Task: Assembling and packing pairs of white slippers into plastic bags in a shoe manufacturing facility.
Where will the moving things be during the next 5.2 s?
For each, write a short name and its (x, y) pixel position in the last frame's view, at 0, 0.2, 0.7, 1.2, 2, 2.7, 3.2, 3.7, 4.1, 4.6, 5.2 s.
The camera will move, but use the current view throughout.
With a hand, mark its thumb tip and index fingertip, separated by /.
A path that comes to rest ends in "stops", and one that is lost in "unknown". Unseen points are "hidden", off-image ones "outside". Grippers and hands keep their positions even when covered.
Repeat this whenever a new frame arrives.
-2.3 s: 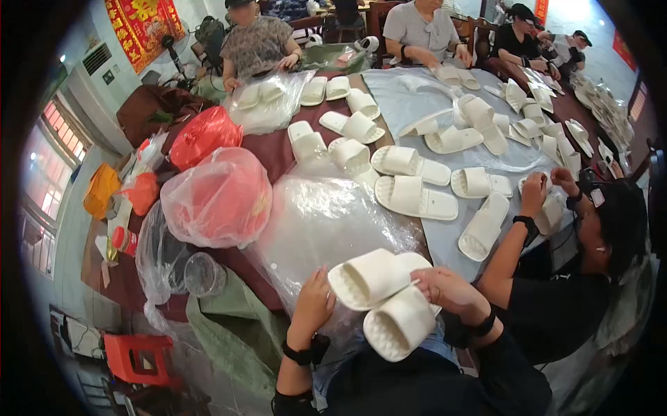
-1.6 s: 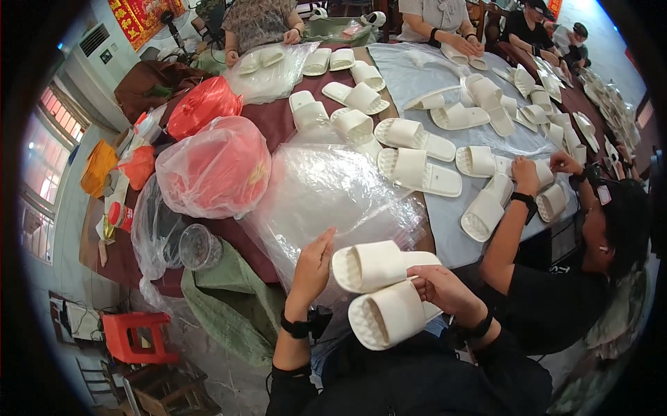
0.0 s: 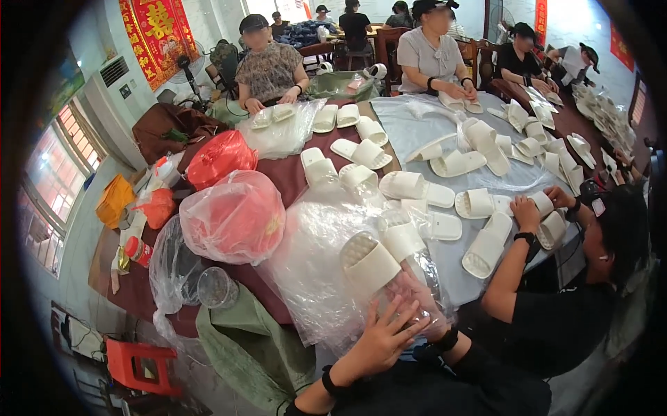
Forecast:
pair of white slippers: (386, 260) (388, 251) (368, 250) (364, 264) (360, 258) (360, 261) (325, 266) (219, 303) (215, 386) (257, 368) (263, 344)
clear plastic bag: (375, 265) (381, 261) (364, 263) (357, 267) (357, 272) (348, 271) (324, 275) (221, 303) (217, 386) (258, 369) (265, 348)
left hand: (411, 339)/(428, 319) (414, 349)/(434, 330) (343, 310)/(327, 289) (367, 313)/(368, 299) (328, 294)/(343, 277) (366, 312)/(361, 289) (341, 309)/(349, 296) (291, 330)/(290, 318) (267, 373)/(260, 365) (300, 386)/(297, 382) (259, 362)/(260, 361)
right hand: (405, 277)/(394, 258) (408, 261)/(398, 245) (388, 263)/(374, 249) (384, 275)/(375, 258) (417, 302)/(434, 280) (361, 332)/(354, 312) (357, 351)/(349, 340) (356, 290)/(349, 268) unknown

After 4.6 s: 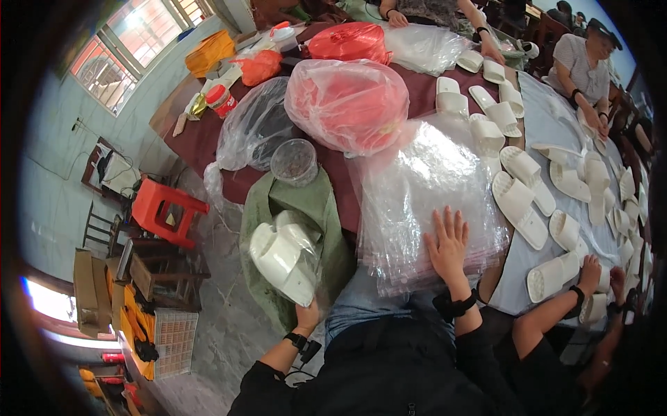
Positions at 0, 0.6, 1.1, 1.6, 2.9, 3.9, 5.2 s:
pair of white slippers: (283, 258) (302, 237) hidden hidden hidden hidden hidden
clear plastic bag: (283, 260) (302, 242) hidden hidden hidden hidden hidden
left hand: (313, 295)/(312, 289) (288, 253)/(289, 253) (270, 212)/(270, 208) (391, 187)/(425, 187) (392, 190)/(429, 191) (396, 190)/(432, 193) (392, 187)/(424, 192)

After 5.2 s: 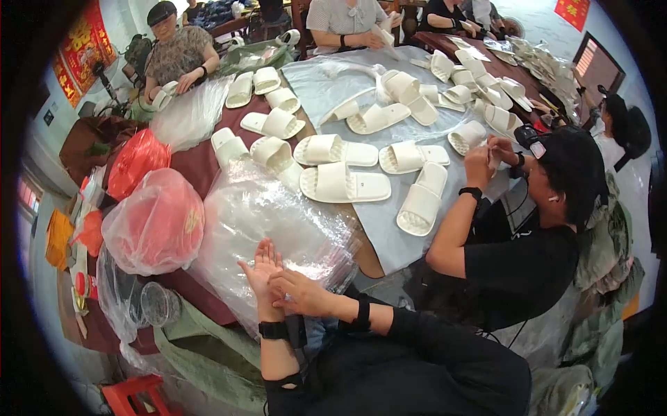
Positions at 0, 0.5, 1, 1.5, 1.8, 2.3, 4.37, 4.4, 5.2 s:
pair of white slippers: (418, 179) (418, 179) (418, 179) (418, 179) (418, 179) (418, 179) (339, 237) (335, 245) (342, 282)
right hand: (278, 307)/(269, 287) (277, 305)/(274, 293) (277, 303)/(276, 293) (279, 305)/(277, 295) (279, 303)/(276, 295) (326, 259)/(328, 253) (365, 215)/(350, 215) (358, 227)/(343, 228) (345, 272)/(335, 281)

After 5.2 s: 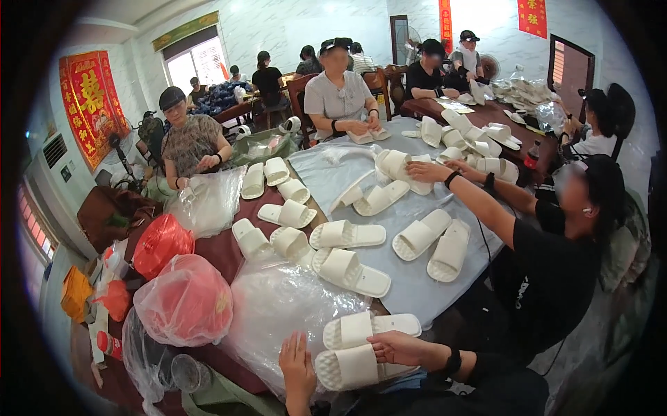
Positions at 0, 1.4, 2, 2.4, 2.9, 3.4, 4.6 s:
pair of white slippers: (365, 348) (325, 307) (308, 310) (314, 314) (313, 318) (312, 316) (294, 307)
clear plastic bag: (292, 312) (322, 317) (312, 319) (317, 322) (313, 326) (315, 328) (304, 321)
left hand: (311, 354)/(305, 335) (322, 353)/(286, 338) (306, 347)/(290, 336) (309, 345)/(303, 334) (300, 345)/(301, 335) (313, 352)/(306, 338) (307, 349)/(289, 337)
right hand: (367, 340)/(359, 348) (339, 309)/(322, 304) (332, 311)/(309, 313) (321, 325)/(307, 319) (334, 340)/(322, 330) (327, 349)/(317, 333) (337, 334)/(331, 318)

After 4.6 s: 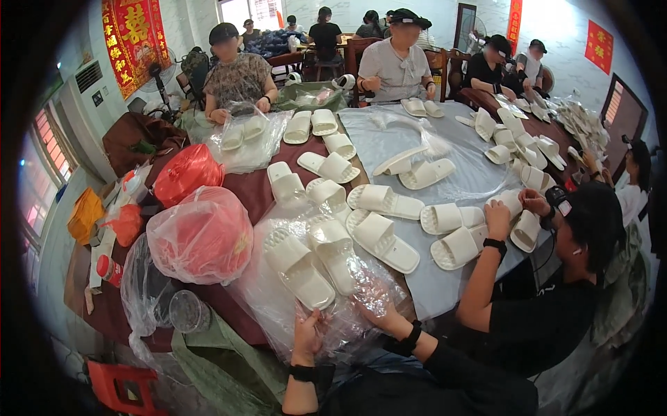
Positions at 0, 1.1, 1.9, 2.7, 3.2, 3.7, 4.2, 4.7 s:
pair of white slippers: (316, 262) (315, 262) (300, 264) (294, 273) (288, 280) (210, 383) (236, 366) hidden
clear plastic bag: (321, 279) (325, 280) (301, 277) (299, 284) (297, 288) (222, 379) (238, 367) (226, 367)
left hand: (317, 309)/(301, 292) (322, 310)/(308, 294) (304, 318)/(313, 304) (312, 312)/(316, 307) (339, 341)/(342, 333) (270, 379)/(265, 371) (269, 385)/(255, 379) (232, 368)/(206, 367)
right hand: (351, 300)/(350, 282) (387, 295)/(389, 284) (315, 324)/(300, 308) (342, 308)/(338, 288) (345, 302)/(339, 284) (350, 299)/(336, 289) (350, 300)/(336, 289) unknown

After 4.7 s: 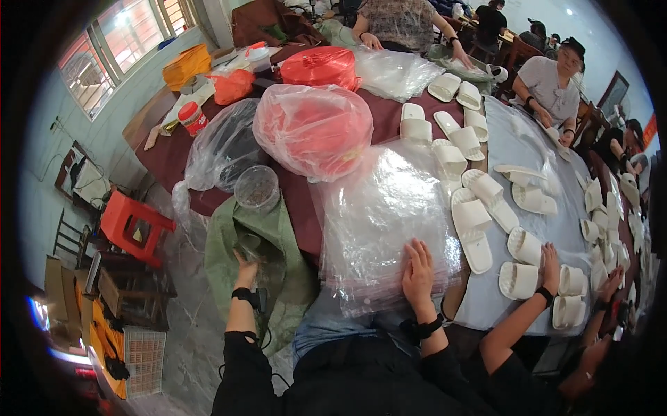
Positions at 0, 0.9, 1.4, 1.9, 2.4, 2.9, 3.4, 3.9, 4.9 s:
pair of white slippers: (524, 264) (524, 264) (524, 264) (524, 264) (524, 264) (521, 265) (524, 244) (434, 253) (419, 285)
left hand: (260, 258)/(236, 245) (272, 253)/(270, 244) (379, 257)/(378, 239) (379, 259)/(383, 245) (382, 260)/(384, 245) (387, 261)/(390, 245) (386, 261)/(388, 247) (380, 263)/(381, 247) (379, 267)/(381, 248)

